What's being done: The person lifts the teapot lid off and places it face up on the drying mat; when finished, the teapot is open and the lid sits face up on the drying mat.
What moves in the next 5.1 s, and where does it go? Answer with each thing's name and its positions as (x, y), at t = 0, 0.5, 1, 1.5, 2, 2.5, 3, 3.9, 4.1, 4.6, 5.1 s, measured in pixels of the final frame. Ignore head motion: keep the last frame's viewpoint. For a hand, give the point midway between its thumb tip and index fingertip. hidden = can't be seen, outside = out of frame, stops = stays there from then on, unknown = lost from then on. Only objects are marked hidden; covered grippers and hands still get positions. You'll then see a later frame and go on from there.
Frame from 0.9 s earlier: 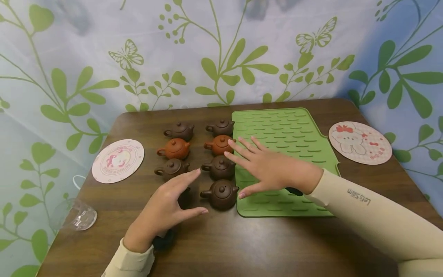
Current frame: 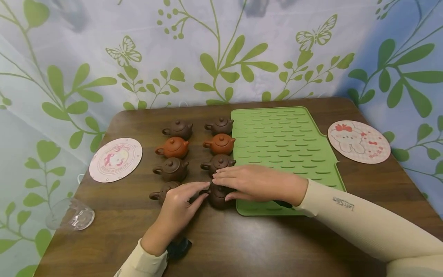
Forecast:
dark brown teapot lid: (220, 190) (219, 191) (219, 190) (218, 190) (218, 189) (219, 186) (223, 182) (237, 166) (240, 163) (247, 157) (255, 148)
right hand: (222, 191) (221, 192) (222, 190) (221, 191) (220, 189) (220, 186) (221, 181) (236, 172) (240, 169) (248, 160) (255, 149)

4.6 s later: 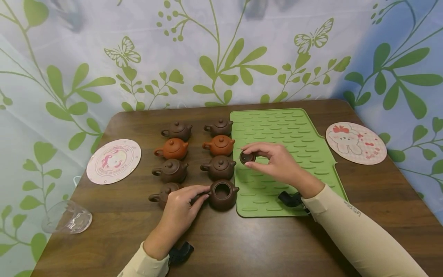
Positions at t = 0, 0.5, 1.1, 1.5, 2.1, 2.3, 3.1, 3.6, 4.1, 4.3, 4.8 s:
dark brown teapot lid: (247, 158) (254, 149) (269, 135) (282, 128) (292, 125) stops
right hand: (248, 161) (255, 150) (270, 134) (283, 126) (293, 123) (291, 124) (292, 124) (292, 121) (294, 117) stops

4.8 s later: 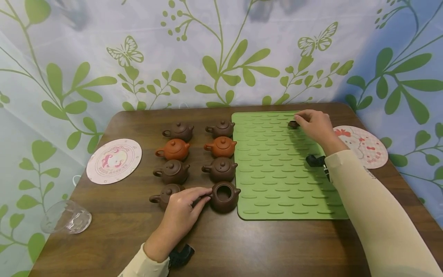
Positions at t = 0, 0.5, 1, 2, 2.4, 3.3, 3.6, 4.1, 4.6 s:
right hand: (298, 116) (292, 119) (280, 123) (255, 133) (238, 138) (223, 163) stops

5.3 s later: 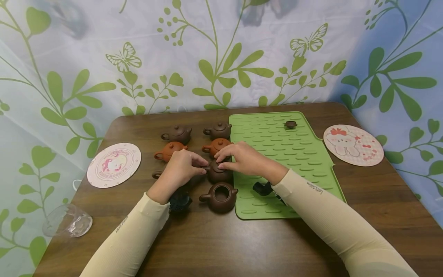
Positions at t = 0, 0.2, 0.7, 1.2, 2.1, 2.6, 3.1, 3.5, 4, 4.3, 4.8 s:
dark brown teapot lid: (219, 165) (219, 165) (219, 163) (222, 157) (230, 145) (237, 141) (248, 136) (267, 125) (274, 123) stops
right hand: (220, 166) (220, 166) (221, 163) (223, 157) (229, 141) (237, 143) (248, 137) (267, 125) (275, 123) stops

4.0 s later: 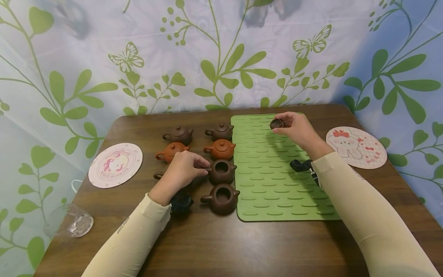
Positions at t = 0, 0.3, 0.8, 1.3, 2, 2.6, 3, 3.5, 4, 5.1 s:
left hand: (211, 171) (212, 171) (212, 171) (211, 171) (211, 170) (211, 171) (212, 171) (209, 169) (205, 145) (214, 149)
right hand: (277, 124) (278, 125) (277, 127) (276, 127) (277, 126) (282, 123) (283, 122) (278, 123) (266, 126) (224, 143)

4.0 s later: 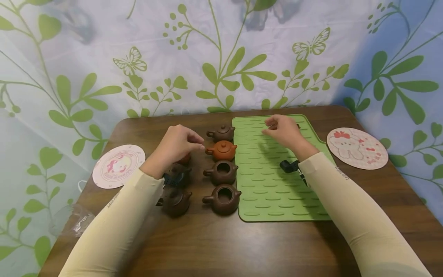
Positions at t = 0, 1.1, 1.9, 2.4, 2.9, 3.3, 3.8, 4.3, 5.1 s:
orange-red teapot lid: (224, 146) (224, 146) (222, 145) (222, 145) (223, 145) (225, 144) (227, 143) (229, 141) (233, 136)
left hand: (206, 146) (215, 150) stops
right hand: (266, 127) (225, 144) (223, 145) (223, 145) (224, 143) (227, 141) (230, 140) (231, 136) (232, 134)

